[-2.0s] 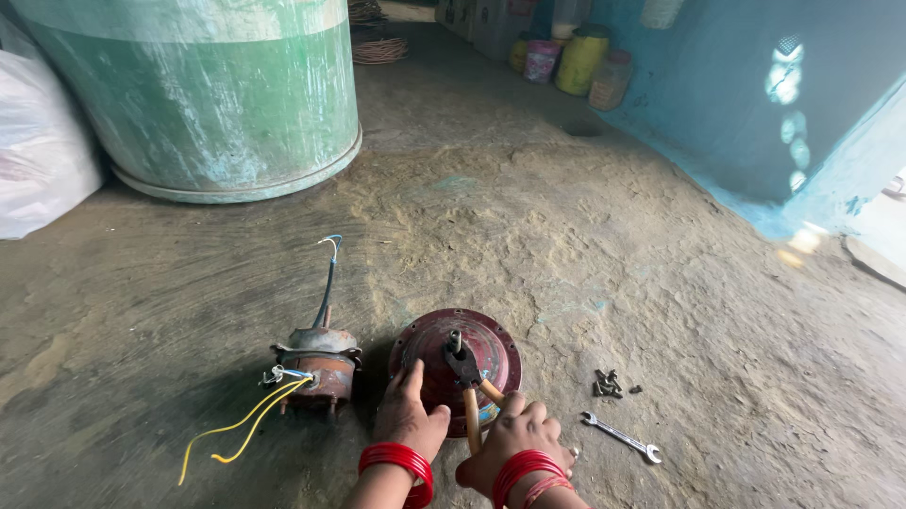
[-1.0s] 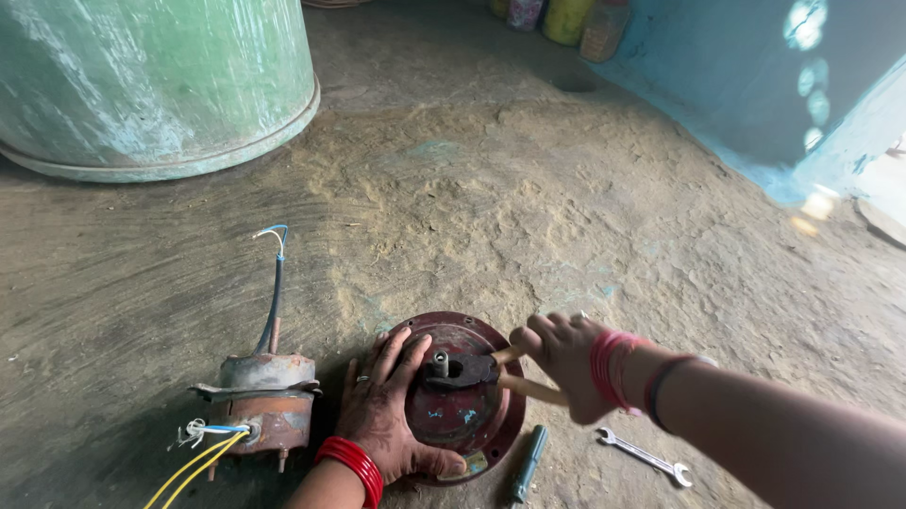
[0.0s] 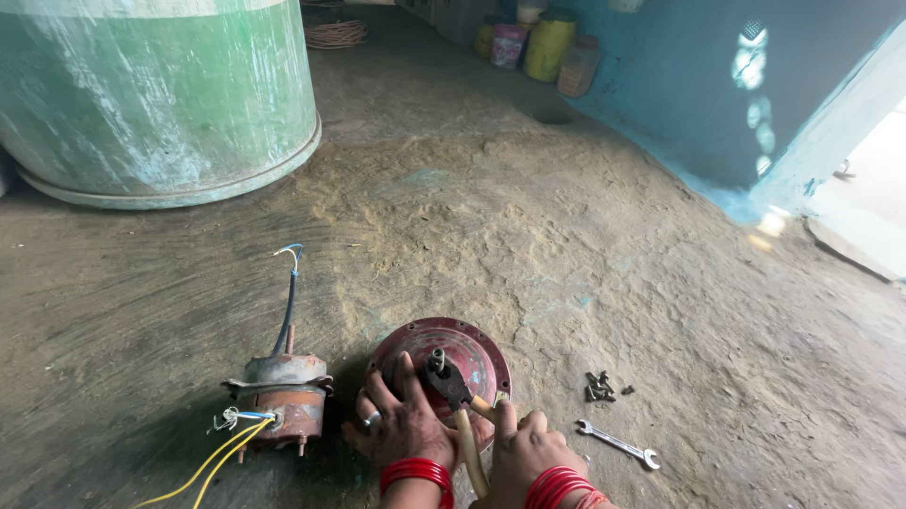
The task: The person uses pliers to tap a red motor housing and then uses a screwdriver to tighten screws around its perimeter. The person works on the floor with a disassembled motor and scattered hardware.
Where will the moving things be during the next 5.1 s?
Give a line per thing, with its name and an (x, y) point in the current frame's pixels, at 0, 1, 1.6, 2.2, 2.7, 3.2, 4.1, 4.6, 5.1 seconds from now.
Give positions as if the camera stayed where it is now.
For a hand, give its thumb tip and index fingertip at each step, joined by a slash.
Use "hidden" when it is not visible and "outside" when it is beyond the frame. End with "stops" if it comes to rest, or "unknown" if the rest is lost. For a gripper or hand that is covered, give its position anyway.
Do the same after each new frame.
red round motor housing: (439, 385) (446, 387) (452, 374) (448, 382) (438, 383) (437, 379) (441, 365) (430, 371) (437, 367)
pliers with tan handles: (467, 410) (511, 406) (520, 389) (528, 399) (521, 377) (512, 363) (513, 370) (497, 374) (492, 390)
left hand: (482, 427)/(399, 355) (459, 443)/(419, 335) (474, 461)/(427, 341) (499, 439)/(418, 345) (441, 447)/(428, 339) (415, 440)/(434, 330) (441, 424)/(424, 320) (412, 429)/(418, 322) (421, 416)/(401, 347)
right hand: (482, 496)/(508, 402) (510, 492)/(516, 399) (531, 471)/(521, 370) (520, 477)/(486, 384) (539, 453)/(510, 364) (543, 427)/(513, 352) (510, 460)/(508, 369) (497, 471)/(499, 370) (468, 473)/(499, 380)

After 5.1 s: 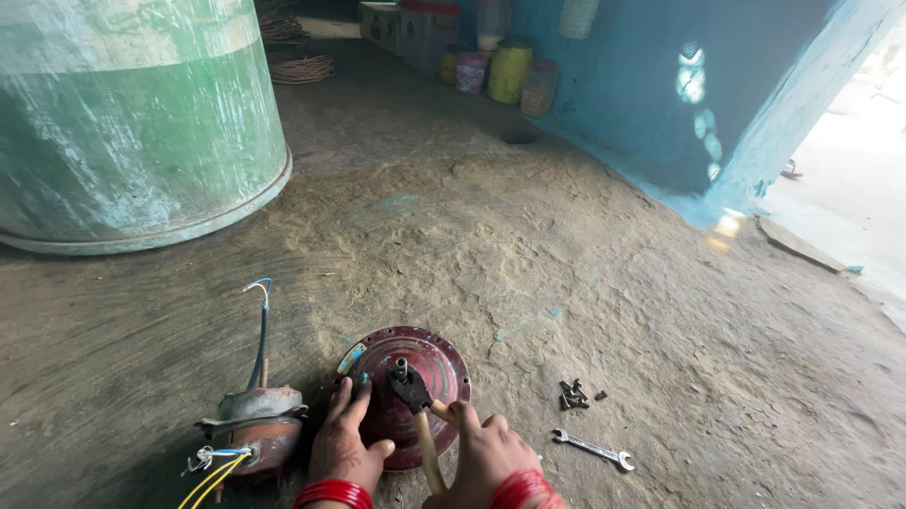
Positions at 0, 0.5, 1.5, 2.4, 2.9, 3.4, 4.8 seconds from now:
pliers with tan handles: (426, 416) (418, 395) (501, 426) (501, 426) (501, 426) (523, 446) (460, 397)
left hand: (390, 445)/(368, 377) (410, 421)/(403, 439) (344, 406)/(323, 403) (339, 422)/(333, 433) (424, 454)/(426, 468) (384, 436)/(375, 448) (432, 423)/(382, 365)
right hand: (433, 499)/(462, 403) (456, 423)/(457, 410) (464, 395)/(466, 406) (397, 397)/(413, 362) (462, 401)/(480, 368) (520, 485)/(554, 453) (475, 435)/(467, 448)

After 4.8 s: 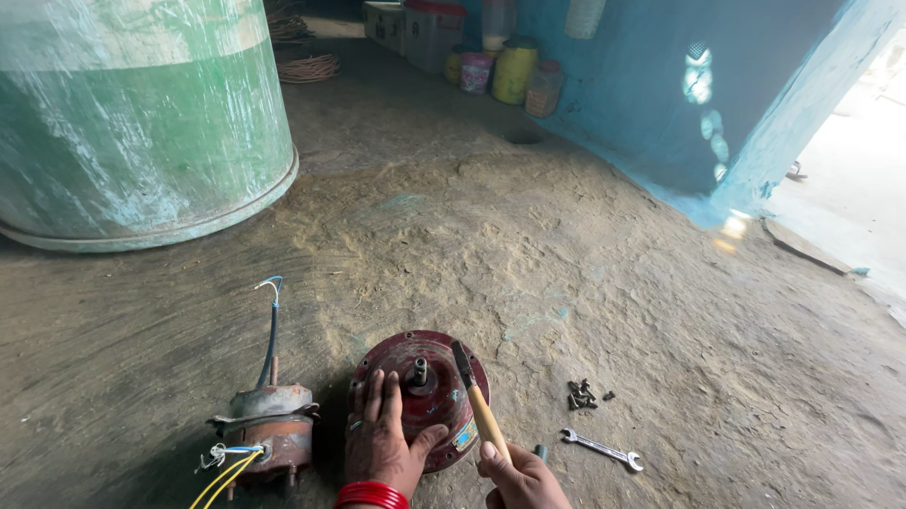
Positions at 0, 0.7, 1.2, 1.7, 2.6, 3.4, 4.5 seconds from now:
pliers with tan handles: (478, 403) (488, 392) (506, 402) (514, 362) (495, 410) (490, 408) (530, 421)
left hand: (443, 427)/(391, 367) (436, 433)/(408, 360) (470, 432)/(396, 378) (458, 420)/(404, 354) (452, 440)/(384, 377) (442, 443)/(414, 383) (437, 381)/(416, 360)
right hand: (487, 440)/(478, 452) (488, 448)/(500, 464) (509, 442)/(504, 471) (502, 423)/(503, 444) (488, 454)/(499, 487) (483, 442)/(502, 472) (479, 477)/(472, 438)

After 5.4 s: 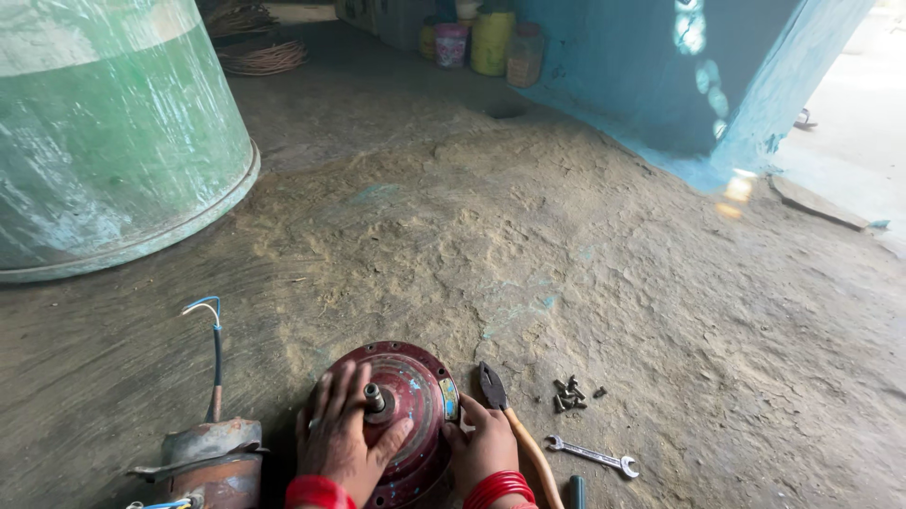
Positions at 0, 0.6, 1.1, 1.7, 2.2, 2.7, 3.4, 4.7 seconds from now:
left hand: (401, 421)/(358, 363) (265, 432)/(312, 409) (264, 443)/(284, 424) (243, 427)/(287, 411) (259, 431)/(259, 421) (252, 434)/(258, 420) (251, 425)/(291, 411) (330, 423)/(323, 420)
right hand: (449, 427)/(462, 394) (449, 435)/(466, 410) (454, 433)/(471, 410) (441, 346)/(446, 319) (428, 346)/(422, 341) (432, 426)/(469, 400) (439, 425)/(479, 406) (462, 389)/(463, 394)

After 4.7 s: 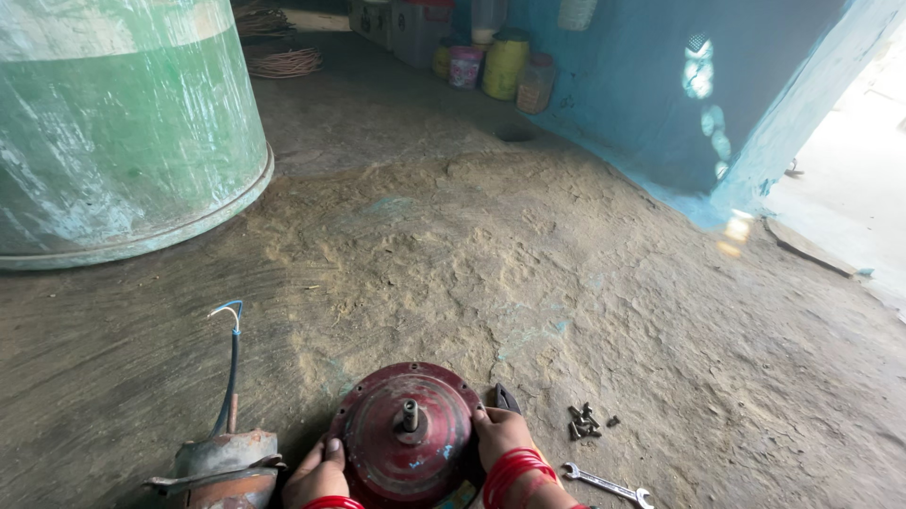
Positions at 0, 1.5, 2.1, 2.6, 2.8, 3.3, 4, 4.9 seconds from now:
red round motor housing: (409, 437) (464, 464) (480, 457) (480, 444) (466, 418) stops
pliers with tan handles: (515, 431) (515, 431) (622, 483) (621, 475) (620, 467) (638, 440) (652, 406) (610, 418)
left hand: (338, 438)/(330, 435) (396, 442)/(382, 428) (535, 461)/(446, 420) (534, 440)/(461, 412) (513, 417)/(450, 390) (511, 417)/(437, 371) (519, 414)/(439, 361) (515, 414)/(439, 359)
right hand: (476, 411)/(474, 416) (535, 470)/(541, 483) outside/(553, 483) (544, 506)/(553, 492) (541, 499)/(554, 488) (570, 454)/(580, 472) (587, 412)/(585, 430) (540, 467)/(541, 437)

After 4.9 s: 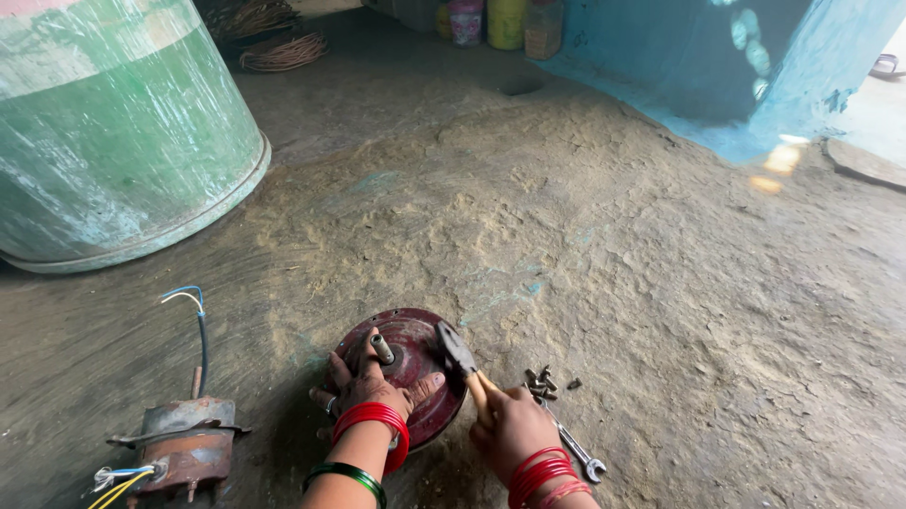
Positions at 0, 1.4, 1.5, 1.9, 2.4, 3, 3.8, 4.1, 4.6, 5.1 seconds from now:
pliers with tan handles: (476, 382) (480, 392) (477, 378) (469, 384) (470, 387) (470, 381) (478, 395) (477, 389) (486, 371) (496, 388)
left hand: (443, 379)/(372, 328) (439, 386)/(385, 324) (449, 373)/(369, 330) (431, 408)/(380, 322) (456, 406)/(371, 330) (433, 419)/(364, 324) (403, 400)/(382, 340) (455, 401)/(371, 334) (434, 417)/(376, 331) (397, 410)/(382, 341)
right hand: (472, 430)/(484, 401) (469, 419)/(483, 437) (469, 415)/(481, 427) (462, 421)/(463, 424) (459, 439)/(459, 431) (465, 430)/(465, 424) (474, 443)/(477, 441) (475, 439)/(480, 436) (487, 434)/(487, 430) (500, 438)/(498, 434)

